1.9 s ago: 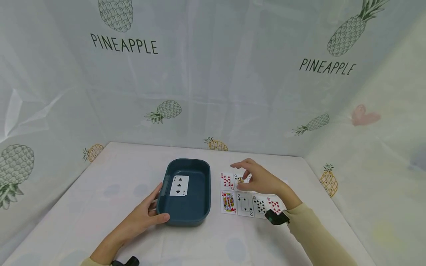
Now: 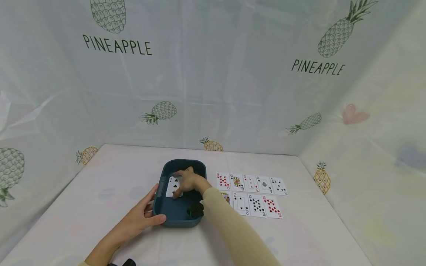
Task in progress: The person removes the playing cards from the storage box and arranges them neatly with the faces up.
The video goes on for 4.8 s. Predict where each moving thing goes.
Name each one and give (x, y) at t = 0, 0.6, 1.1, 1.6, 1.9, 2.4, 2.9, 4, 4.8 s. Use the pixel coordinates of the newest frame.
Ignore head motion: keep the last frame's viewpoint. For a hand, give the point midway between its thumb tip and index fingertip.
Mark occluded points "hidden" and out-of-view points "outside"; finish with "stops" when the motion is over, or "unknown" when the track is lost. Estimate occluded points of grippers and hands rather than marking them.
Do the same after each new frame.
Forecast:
three of clubs card: (174, 186) (175, 186) (175, 184) (174, 179) (179, 179) (202, 181) (225, 188) (286, 202) (286, 207)
right hand: (172, 188) (173, 188) (173, 185) (171, 182) (177, 181) (199, 184) (224, 191) (288, 206) (289, 211)

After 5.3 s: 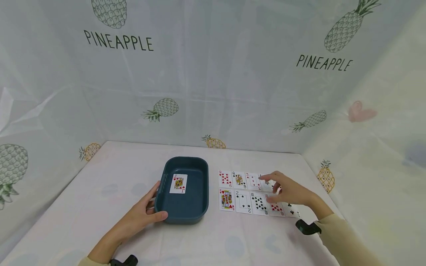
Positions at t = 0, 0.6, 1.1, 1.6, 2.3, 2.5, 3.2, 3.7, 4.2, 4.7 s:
jack of hearts card: (178, 183) (178, 183) (178, 183) (178, 183) (179, 184) (178, 184) (179, 184) (192, 175) (241, 184) (286, 197)
right hand: (265, 192) (195, 162) (173, 171) (176, 181) (176, 186) (176, 186) (175, 186) (190, 177) (240, 187) (286, 200)

